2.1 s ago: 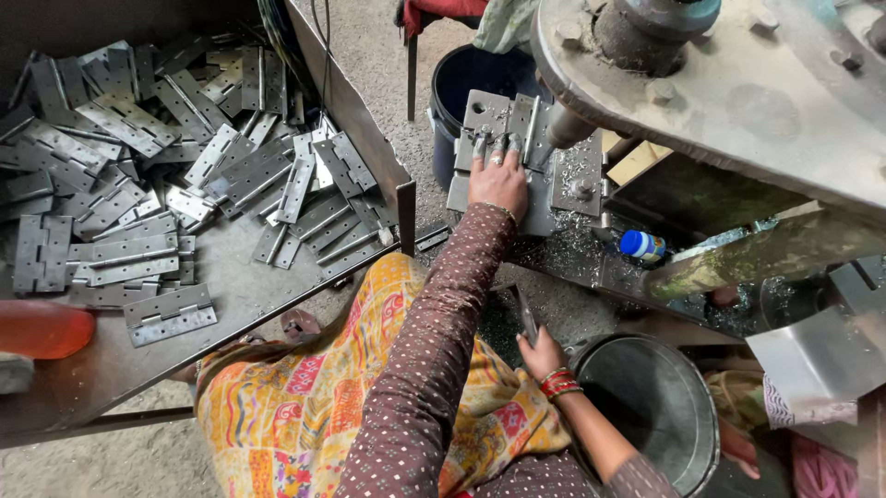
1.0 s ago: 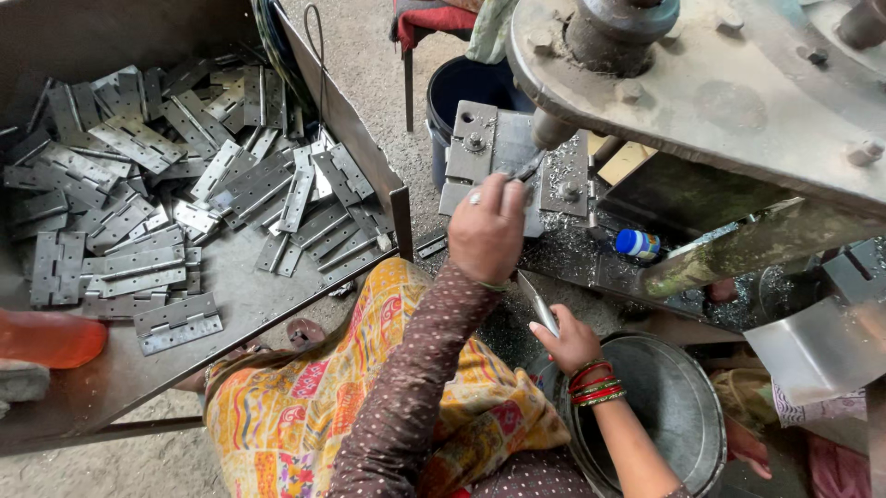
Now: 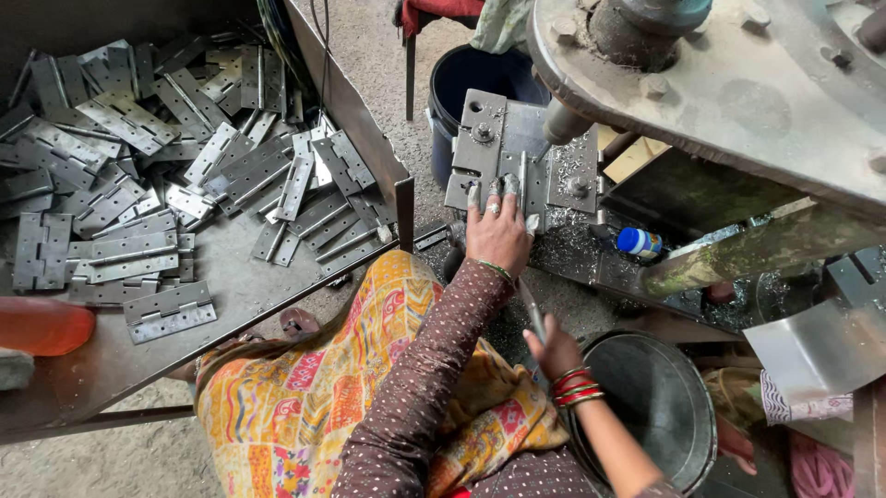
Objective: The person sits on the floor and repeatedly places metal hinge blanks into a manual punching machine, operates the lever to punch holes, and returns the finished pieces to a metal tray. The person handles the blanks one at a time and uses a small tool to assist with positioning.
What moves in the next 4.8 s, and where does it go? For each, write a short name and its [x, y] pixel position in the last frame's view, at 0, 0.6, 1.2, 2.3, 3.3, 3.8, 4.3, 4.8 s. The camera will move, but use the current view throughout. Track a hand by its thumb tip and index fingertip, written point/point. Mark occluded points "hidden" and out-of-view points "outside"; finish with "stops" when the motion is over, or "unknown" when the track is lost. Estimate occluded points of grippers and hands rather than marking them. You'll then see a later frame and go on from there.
metal machine lever handle: [533, 311] [535, 302] [539, 299] [535, 312] [560, 295] [567, 291] stops
steel butt hinge: [521, 187] [521, 166] [526, 149] [524, 135] [532, 125] stops
steel butt hinge: [169, 313] [169, 313] [169, 313] [169, 313] [169, 313] [193, 324] [178, 333] [196, 323]
left hand: [517, 224]/[510, 210] [515, 205]/[509, 192] [518, 196]/[516, 188] [518, 179]/[513, 173] [237, 282]/[196, 268] [201, 291]/[209, 283] [187, 334]/[185, 311] [190, 319]/[195, 308]
right hand: [525, 332]/[540, 329] [532, 330]/[549, 328] [533, 334]/[553, 335] [529, 331]/[545, 326] [546, 321]/[559, 323] [559, 319]/[570, 320] stops

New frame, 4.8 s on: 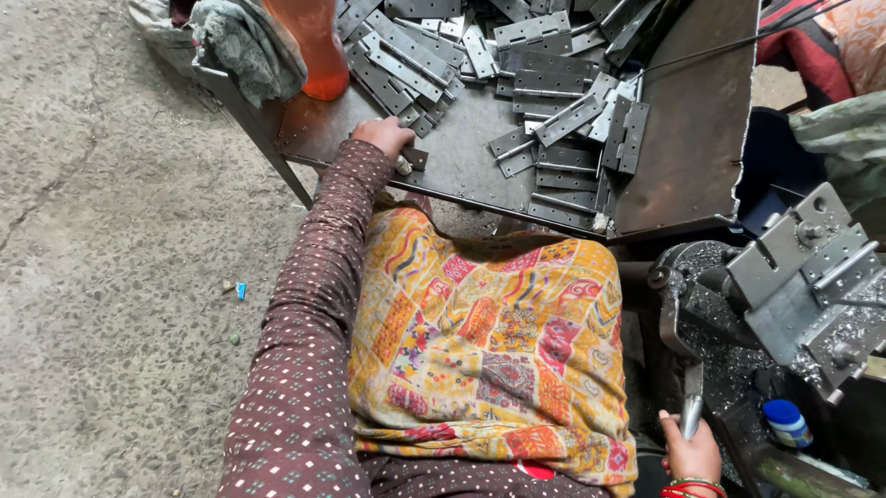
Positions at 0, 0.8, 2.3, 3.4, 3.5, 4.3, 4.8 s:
metal machine lever handle: [691, 405] [666, 393] [643, 392] [636, 395] [651, 397] [617, 387] [669, 398]
steel butt hinge: [397, 155] [769, 219] [794, 298] [807, 290] [816, 282] [818, 271] [821, 288]
left hand: [399, 148]/[407, 143] [702, 230]/[731, 215] [746, 317]/[743, 302] [751, 309]/[747, 305] [760, 303]/[756, 299] [769, 286]/[761, 282] [768, 309]/[760, 302]
right hand: [662, 416]/[668, 427] [643, 406]/[653, 415] [619, 412]/[630, 424] [618, 411]/[628, 421] [625, 416]/[634, 428] [601, 395]/[610, 405] [653, 411]/[672, 414]

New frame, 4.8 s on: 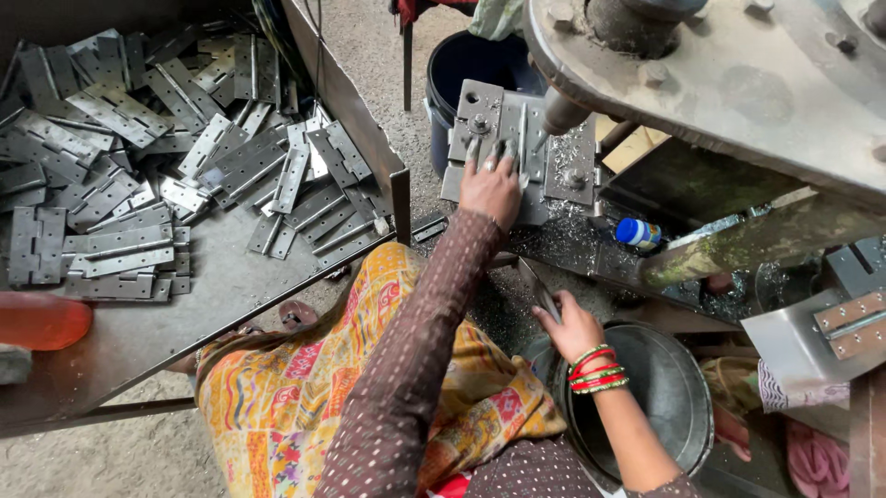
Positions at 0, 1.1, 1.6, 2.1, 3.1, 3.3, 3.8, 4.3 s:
metal machine lever handle: [541, 292] [543, 292] [542, 292] [539, 294] [530, 305] [521, 311] [517, 309] [536, 300]
steel butt hinge: [521, 141] [546, 189] [502, 165] [509, 191] [520, 182] [523, 181] [518, 162] [523, 147]
left hand: [514, 183]/[511, 180] [537, 189]/[522, 168] [524, 151]/[517, 143] [520, 229]/[493, 195] [512, 209]/[507, 191] [513, 216]/[507, 199] [512, 196]/[506, 179] [517, 191]/[513, 181]
right hand: [536, 314]/[556, 299] [541, 308]/[553, 300] [539, 310]/[552, 301] [536, 310]/[553, 299] [524, 326]/[535, 328] [511, 324]/[526, 323] [515, 326]/[530, 326] [532, 329]/[548, 331]

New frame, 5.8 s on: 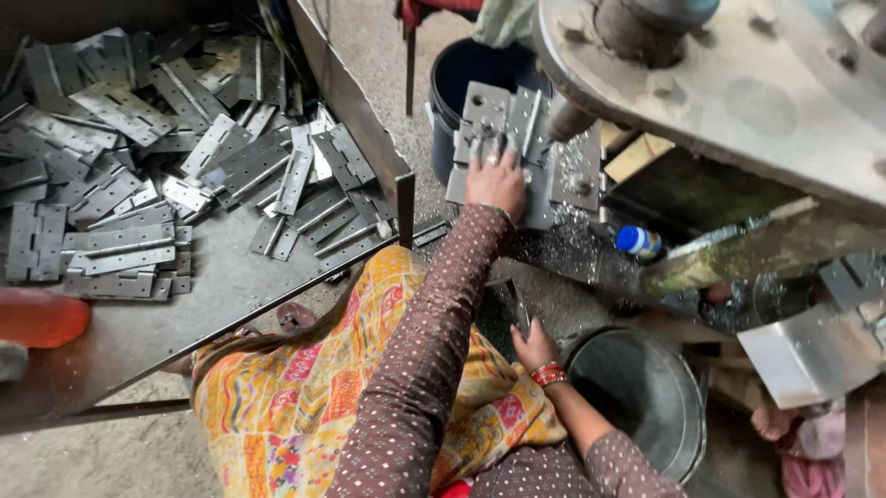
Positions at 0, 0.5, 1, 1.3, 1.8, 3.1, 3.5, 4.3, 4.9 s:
metal machine lever handle: [519, 310] [547, 290] [568, 296] [565, 291] [538, 296] [528, 301] [532, 295] [523, 301] [525, 299]
steel butt hinge: [127, 248] [127, 248] [144, 255] [182, 271] [272, 246] [519, 189] [516, 183] [512, 159] [518, 145]
left hand: [515, 183]/[512, 182] [254, 252]/[230, 222] [214, 282]/[158, 246] [186, 274]/[175, 262] [261, 263]/[265, 246] [511, 223]/[505, 211] [508, 222]/[501, 208] [507, 198]/[501, 188] [512, 192]/[507, 179]
right hand: [510, 325]/[523, 326] [538, 319]/[550, 320] [543, 308]/[556, 310] [548, 315]/[559, 318] [529, 321]/[542, 323] [518, 324]/[535, 324] [523, 320]/[544, 321] [519, 323]/[532, 327] [520, 330]/[538, 333]

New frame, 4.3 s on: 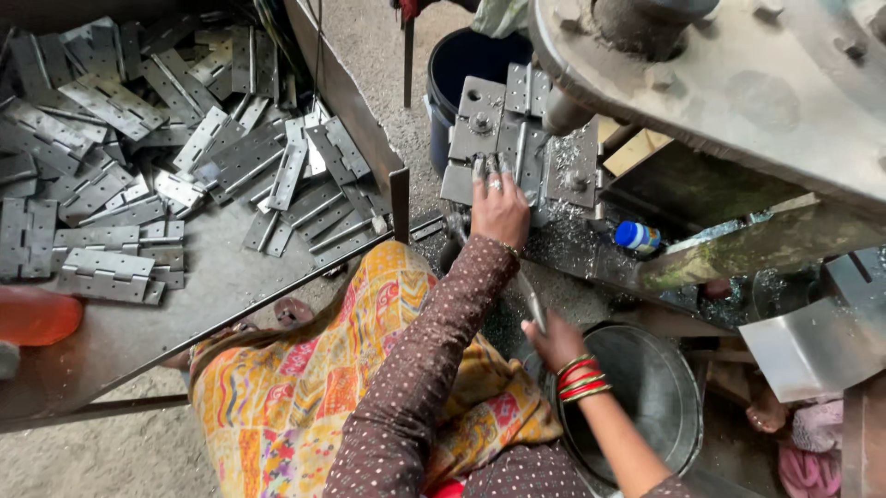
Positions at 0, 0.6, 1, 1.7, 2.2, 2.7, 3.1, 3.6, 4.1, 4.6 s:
steel butt hinge: [519, 156] [525, 142] [527, 147] [526, 133] [537, 236] [510, 181] [522, 186] [523, 187] [526, 181] [522, 161]
left hand: [514, 197]/[508, 187] [519, 190]/[514, 178] [510, 193]/[509, 180] [513, 183]/[510, 180] [532, 246]/[530, 236] [506, 197]/[490, 170] [516, 221]/[510, 206] [515, 217]/[508, 203] [512, 219]/[509, 205] [515, 196]/[509, 183]

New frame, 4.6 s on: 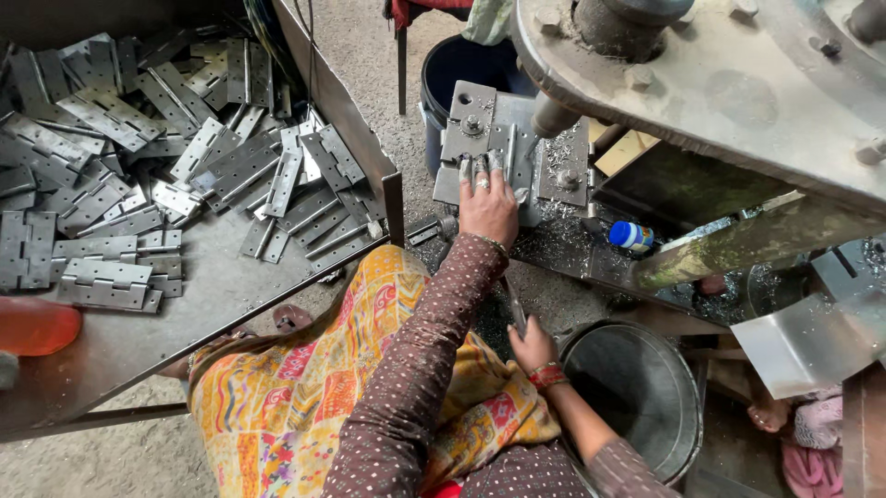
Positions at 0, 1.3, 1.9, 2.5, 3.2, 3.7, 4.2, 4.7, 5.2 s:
metal machine lever handle: [514, 307] [516, 304] [550, 281] [593, 274] [542, 285] [536, 297] [538, 301] [534, 298] [532, 299]
steel butt hinge: [509, 159] [516, 118] stops
steel butt hinge: [105, 284] [105, 284] [105, 284] [139, 298] [178, 298] [295, 167] [380, 161] [491, 213] [512, 184]
left hand: [505, 194]/[498, 182] [507, 172]/[504, 165] [274, 237]/[243, 219] [188, 288]/[138, 260] [209, 293]/[210, 283] [317, 202]/[318, 188] [400, 209]/[402, 193] [502, 251]/[517, 224] [502, 229]/[499, 214]
right hand: [512, 326]/[526, 329] [513, 321]/[530, 315] [540, 305]/[554, 310] [574, 303]/[586, 302] [537, 314]/[552, 320] [524, 319]/[544, 319] stops

